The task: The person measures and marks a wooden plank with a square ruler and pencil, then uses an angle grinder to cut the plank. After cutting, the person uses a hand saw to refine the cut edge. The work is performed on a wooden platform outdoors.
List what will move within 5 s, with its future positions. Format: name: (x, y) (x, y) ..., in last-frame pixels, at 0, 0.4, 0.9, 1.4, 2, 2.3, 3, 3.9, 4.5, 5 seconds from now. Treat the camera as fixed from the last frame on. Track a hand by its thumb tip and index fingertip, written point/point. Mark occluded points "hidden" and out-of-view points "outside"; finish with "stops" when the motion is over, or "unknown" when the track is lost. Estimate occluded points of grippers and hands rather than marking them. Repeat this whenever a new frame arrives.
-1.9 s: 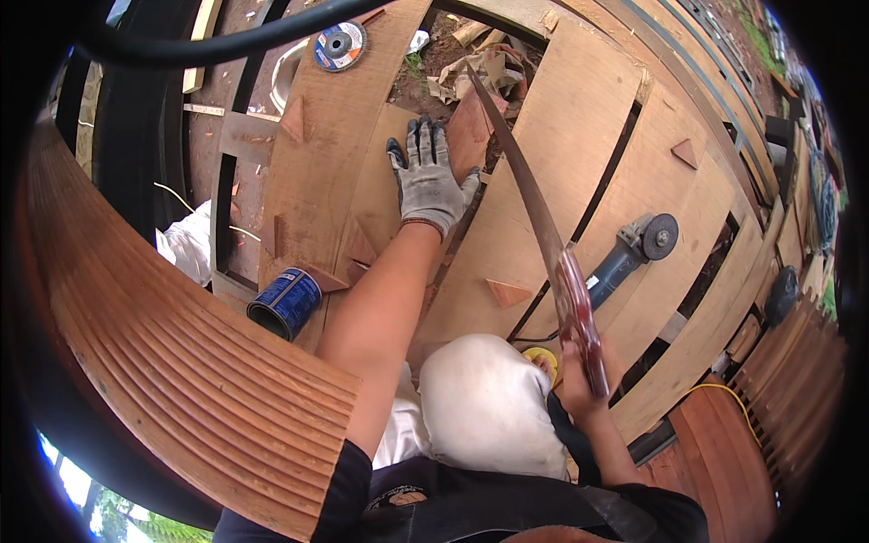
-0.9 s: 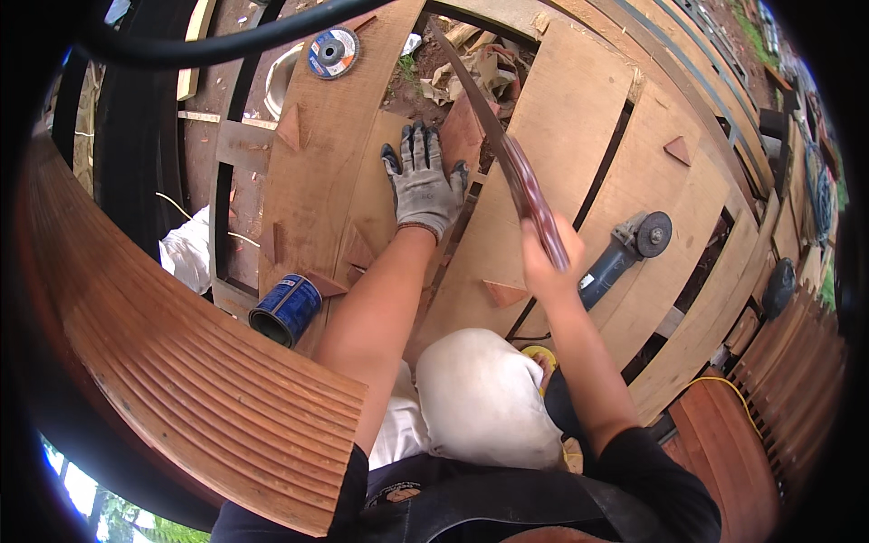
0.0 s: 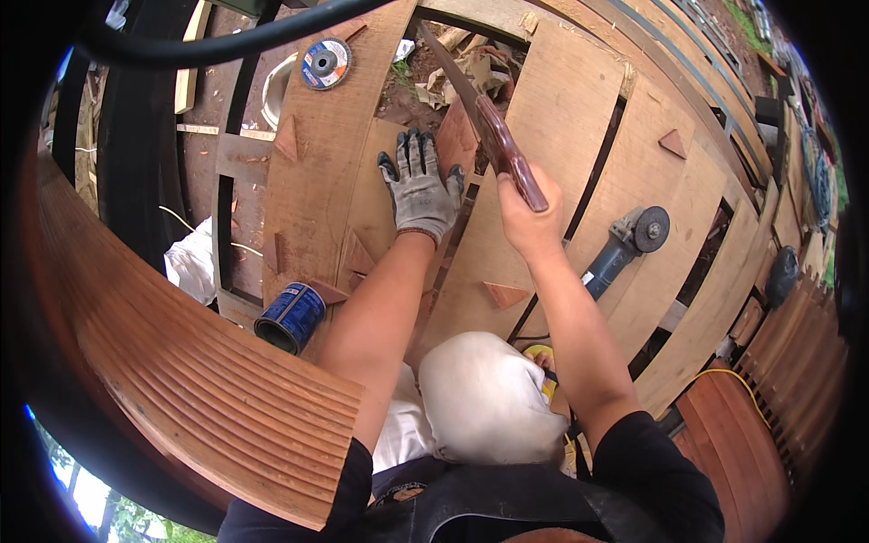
hand saw with red-brown handle: (482, 111) (484, 117) (484, 123) (506, 204) (514, 211) (525, 253) (487, 128) (488, 163) (525, 253) (508, 206)
reddish plank with angled end: (434, 190) (436, 190) (432, 191) (422, 191) (426, 191) (424, 191) (431, 191) (422, 189) (416, 187) (424, 188)
right hand: (514, 216)/(520, 218) (512, 215)/(517, 219) (511, 225)/(517, 225) (535, 291)/(538, 282) (535, 284)/(536, 279) (542, 321)/(542, 309) (509, 209)/(514, 217) (518, 262)/(521, 260) (545, 334)/(548, 333) (527, 285)/(531, 283)

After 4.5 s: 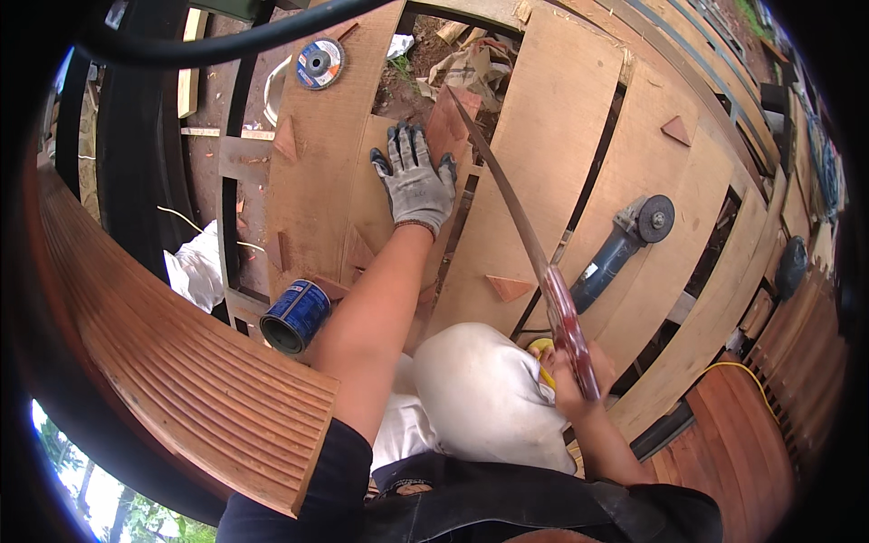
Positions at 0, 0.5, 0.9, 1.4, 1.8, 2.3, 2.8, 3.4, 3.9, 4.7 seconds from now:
hand saw with red-brown handle: (534, 247) (517, 200) (522, 216) (490, 134) (502, 156) (490, 134) (505, 190) (598, 238) (597, 258) (577, 267)
reddish plank with angled end: (428, 181) (435, 182) (434, 180) (438, 178) (437, 179) (436, 179) (429, 179) (439, 183) (404, 209) (324, 209)
right hand: (552, 330)/(555, 329) (535, 280)/(540, 278) (545, 287)/(550, 290) (523, 237)/(527, 236) (530, 247)/(534, 245) (514, 228)/(523, 235) (536, 286)/(541, 285) (594, 338)/(601, 339) (593, 341)/(597, 348) (585, 336)/(587, 339)

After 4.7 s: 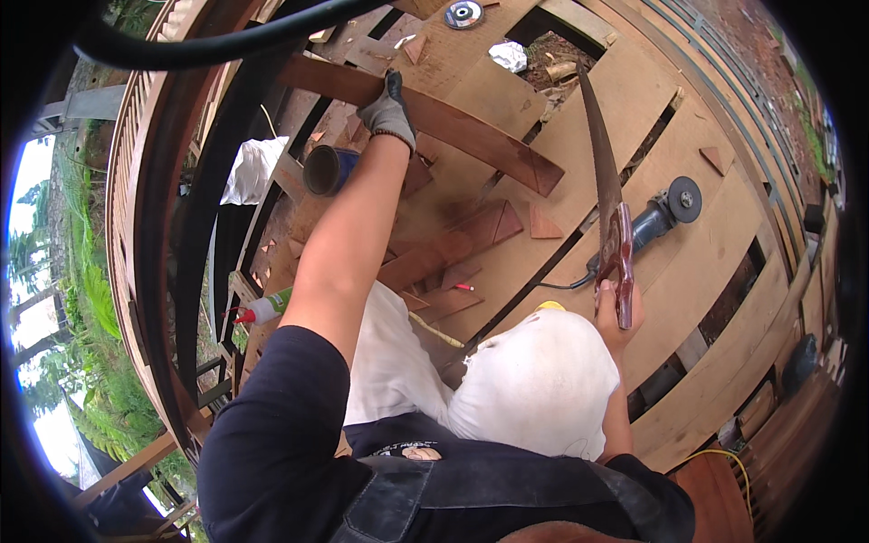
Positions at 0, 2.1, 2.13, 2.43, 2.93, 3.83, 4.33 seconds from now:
hand saw with red-brown handle: (611, 201) (601, 174) (603, 174) (613, 170) (608, 160) (597, 152) (583, 125)
reddish plank with angled end: (414, 109) (469, 79) stops
left hand: (398, 75)/(374, 99) (525, 93)/(517, 75) (525, 89)/(515, 75) (531, 78)/(520, 77) (534, 83)/(520, 89) stops
right hand: (605, 283)/(606, 289) (611, 253)/(615, 258) (611, 252)/(615, 256) (627, 250)/(633, 255) (632, 236)/(638, 237) (626, 220)/(633, 221) (607, 200)/(615, 193)

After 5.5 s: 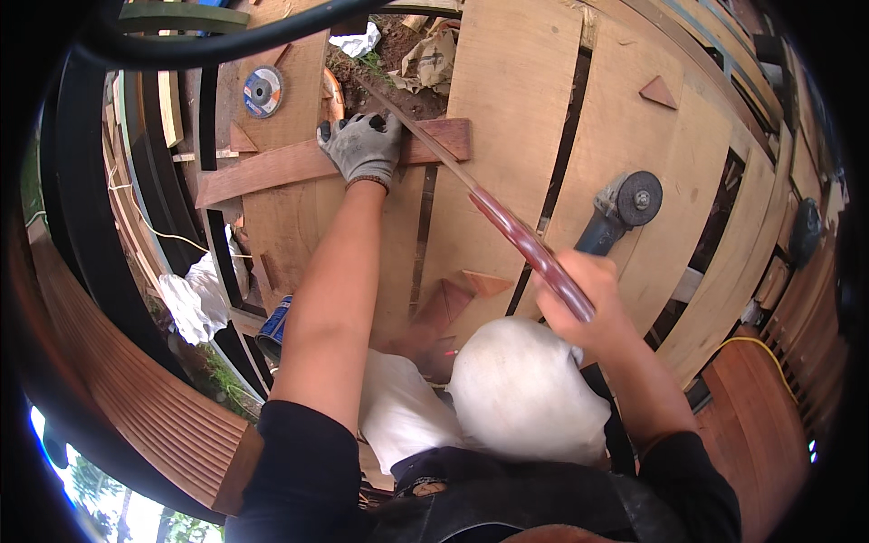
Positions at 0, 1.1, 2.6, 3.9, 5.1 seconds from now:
hand saw with red-brown handle: (475, 191) (442, 131) (540, 233) (534, 224) (549, 247)
reddish plank with angled end: (326, 157) (337, 142) (321, 153) stops
left hand: (391, 115)/(378, 126) (408, 101)/(397, 113) (388, 110)/(379, 117) stops
right hand: (541, 286)/(548, 279) (519, 220)/(527, 224) (603, 334)/(599, 326) (596, 312)/(590, 307) (579, 295)/(581, 294)

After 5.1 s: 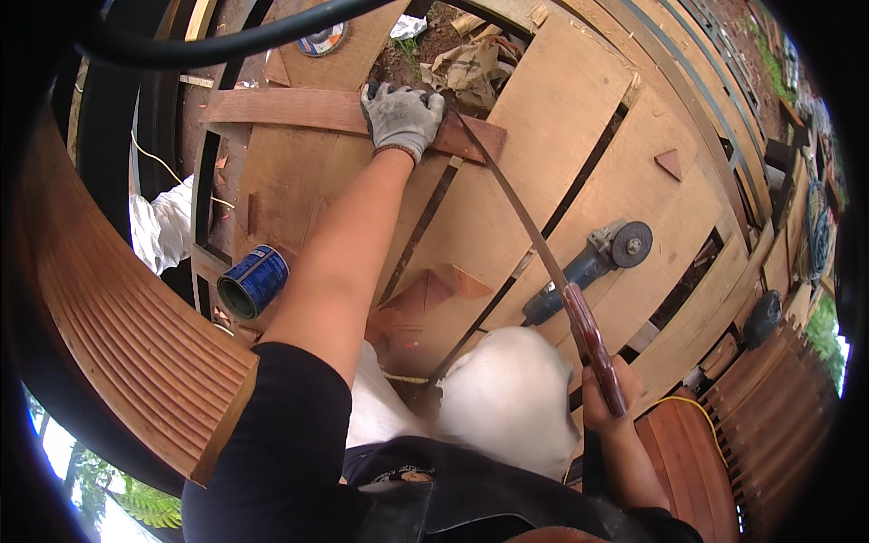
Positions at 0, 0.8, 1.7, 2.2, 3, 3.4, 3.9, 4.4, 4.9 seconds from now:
hand saw with red-brown handle: (550, 263) (471, 140) (531, 234) (486, 164) (501, 195) (524, 232) (504, 180) (478, 141) (482, 144)
reddish plank with angled end: (354, 111) (340, 108) (337, 119) (352, 118) (344, 121) (335, 118) (344, 116) (352, 115) (355, 114)
left hand: (434, 90)/(417, 94) (425, 85)/(413, 90) (413, 93)/(402, 98) (422, 94)/(410, 99) (408, 99)/(397, 107) (409, 91)/(399, 94) (422, 94)/(412, 98) stops
right hand: (566, 313)/(569, 312) (505, 204)/(508, 205) (570, 323)/(570, 323) (526, 255)/(531, 248) (542, 278)/(537, 253) (571, 318)/(565, 307) (541, 256)/(544, 256) (519, 218)/(524, 220) (521, 221)/(527, 222)

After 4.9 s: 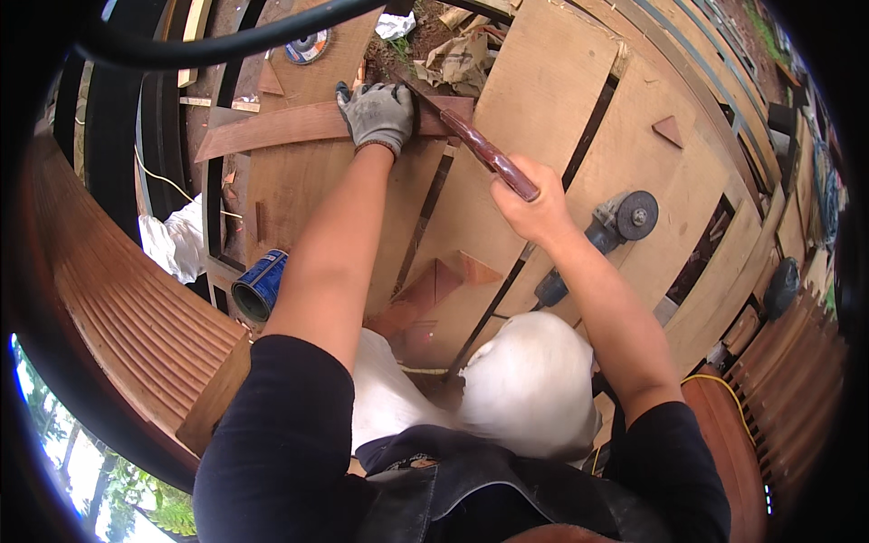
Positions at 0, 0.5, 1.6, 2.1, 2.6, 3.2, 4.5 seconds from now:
hand saw with red-brown handle: (459, 129) (472, 149) (517, 204) (621, 261) (626, 256) stops
reddish plank with angled end: (333, 119) (323, 124) (319, 126) (316, 130) (305, 188) (293, 216) (293, 216)
dark red plank with pencil marks: (399, 312) (399, 312) (399, 312) (399, 312) (399, 312) (399, 312) (374, 247)
left hand: (400, 85)/(392, 93) (396, 95)/(388, 101) (387, 84)/(374, 85) (401, 81)/(388, 82) (422, 206)/(402, 181) (364, 223)/(339, 213) (405, 205)/(344, 169)
right hand: (510, 200)/(515, 200) (515, 216)/(524, 217) (563, 279)/(566, 275) (614, 378)/(620, 373) (576, 329)/(582, 324) (571, 313)/(580, 304) (572, 307)/(581, 299)

